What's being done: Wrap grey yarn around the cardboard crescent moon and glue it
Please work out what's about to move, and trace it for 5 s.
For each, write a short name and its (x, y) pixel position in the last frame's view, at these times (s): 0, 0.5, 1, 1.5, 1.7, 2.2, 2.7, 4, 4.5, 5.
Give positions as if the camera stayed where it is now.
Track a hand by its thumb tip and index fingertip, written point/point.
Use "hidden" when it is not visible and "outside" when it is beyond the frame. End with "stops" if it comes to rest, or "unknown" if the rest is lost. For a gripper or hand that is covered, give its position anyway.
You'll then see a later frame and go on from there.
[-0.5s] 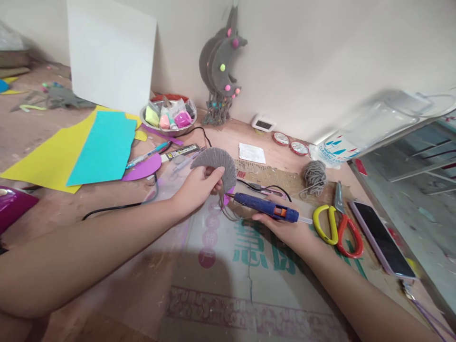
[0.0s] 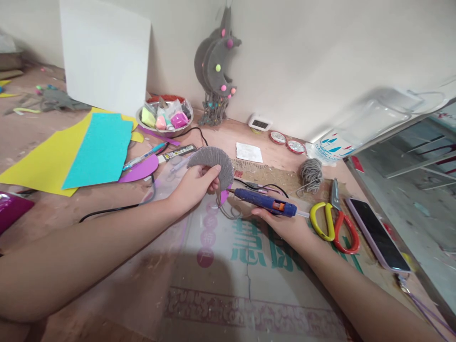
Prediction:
blue hot glue gun: (265, 201) (266, 200) (268, 199) (267, 198) (272, 195) (303, 159) (269, 146) stops
right hand: (250, 208)/(257, 205) (251, 207)/(254, 199) (252, 204)/(258, 200) (252, 204)/(258, 199) (258, 199)/(263, 197) (289, 164)/(289, 161) (265, 153)/(270, 152) (268, 217)/(266, 192) (314, 184)/(302, 179) (305, 204)/(313, 209)

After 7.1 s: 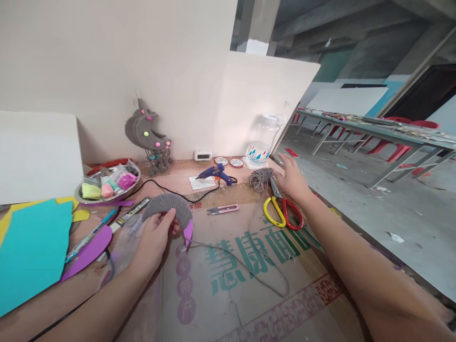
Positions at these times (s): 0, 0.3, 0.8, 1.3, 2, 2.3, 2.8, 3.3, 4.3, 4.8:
yarn-wrapped crescent moon: (177, 206) (177, 205) (178, 205) (179, 205) (176, 203) (177, 204) (175, 204) (183, 210) (182, 209) (185, 212)
left hand: (179, 208)/(177, 223) (179, 208)/(178, 222) (180, 208)/(178, 223) (180, 209)/(179, 224) (178, 207)/(179, 220) (179, 208)/(180, 221) (177, 208)/(181, 222) (186, 215)/(187, 233) (183, 214)/(186, 231) (188, 219)/(186, 237)
right hand: (275, 170)/(278, 154) (271, 175)/(262, 169) (285, 155)/(260, 163) (305, 150)/(301, 149) (198, 252)/(200, 238) (198, 256)/(200, 257) (185, 277)/(182, 283) (210, 221)/(209, 218) (208, 229)/(209, 231) (208, 226)/(207, 228)

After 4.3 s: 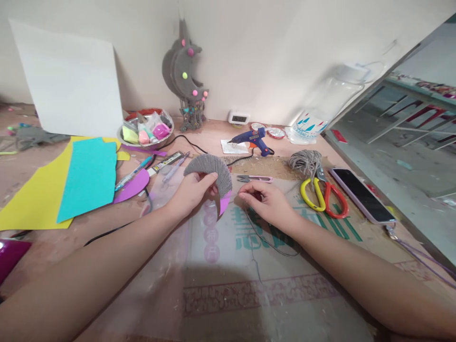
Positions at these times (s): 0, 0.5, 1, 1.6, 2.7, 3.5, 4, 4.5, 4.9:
yarn-wrapped crescent moon: (217, 169) (220, 172) (223, 173) (225, 174) (219, 168) stops
pink thread snips: (254, 179) (254, 179) (254, 179) (254, 179) (249, 196) (242, 194) (241, 193) (243, 195) (252, 184)
left hand: (218, 174)/(219, 191) (222, 179)/(219, 196) (223, 181)/(221, 199) (225, 183)/(221, 199) (220, 175)/(217, 187) stops
right hand: (241, 194)/(240, 197) (240, 192)/(239, 194) (241, 191)/(239, 193) (244, 188)/(237, 190) (245, 201)/(238, 188) (244, 201)/(241, 191) (243, 201)/(241, 190) (244, 200)/(241, 192) (251, 190)/(247, 180)

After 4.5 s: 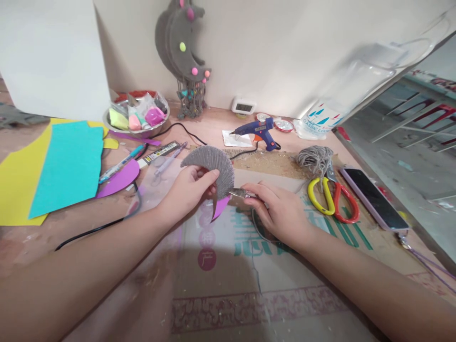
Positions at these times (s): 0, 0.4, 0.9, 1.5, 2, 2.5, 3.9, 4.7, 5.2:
yarn-wrapped crescent moon: (219, 162) (219, 163) (220, 162) (220, 162) (223, 164) (225, 166) stops
pink thread snips: (245, 194) (257, 182) (266, 174) (253, 183) stops
left hand: (220, 172)/(216, 185) (220, 171)/(216, 183) (220, 170)/(215, 185) (219, 169)/(215, 183) (223, 172)/(217, 184) (226, 174)/(220, 189) (228, 178)/(221, 192) (231, 179)/(222, 191) (232, 179)/(221, 191)
right hand: (246, 201)/(243, 190) (255, 188)/(251, 177) (265, 179)/(258, 171) (252, 190)/(246, 177) (237, 201)/(237, 194) (242, 193)/(240, 200) (242, 189)/(242, 192) (252, 179)/(243, 179) (246, 187)/(244, 187)

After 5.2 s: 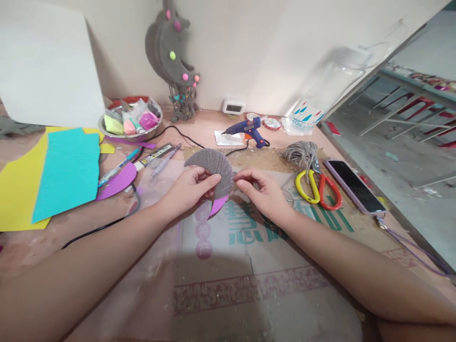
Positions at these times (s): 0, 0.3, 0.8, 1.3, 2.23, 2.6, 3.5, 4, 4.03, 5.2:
right hand: (236, 181)/(235, 182) (233, 189)/(236, 182) (230, 190)/(229, 195) (232, 188)/(227, 191) (229, 190)/(225, 188) (258, 170)/(251, 163) (242, 180)/(236, 181) (242, 182)/(236, 185) (241, 184)/(235, 186) (248, 187)/(243, 197)

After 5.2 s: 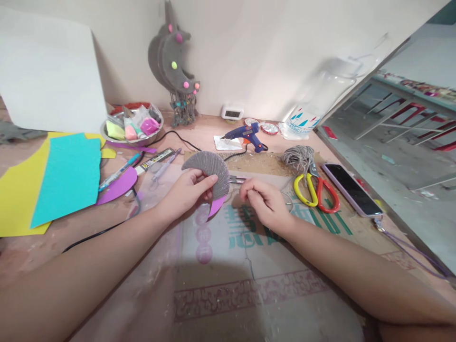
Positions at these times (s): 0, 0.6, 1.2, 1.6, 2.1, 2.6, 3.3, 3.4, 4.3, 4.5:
yarn-wrapped crescent moon: (216, 167) (217, 167) (206, 165) (207, 167) (210, 169) stops
left hand: (221, 176)/(212, 189) (221, 173)/(212, 187) (208, 165)/(219, 171) (209, 170)/(224, 171) (209, 172)/(218, 185) (209, 172)/(214, 182) (213, 174)/(217, 185) (214, 174)/(217, 184) (216, 173)/(219, 184) (216, 173)/(218, 173)
right hand: (247, 190)/(243, 201) (234, 193)/(233, 178) (251, 175)/(248, 175) (227, 200)/(219, 183) (246, 180)/(240, 173) (286, 150)/(289, 144) (359, 127)/(372, 123) (313, 149)/(317, 143) (341, 137)/(323, 141) (351, 135)/(372, 92)

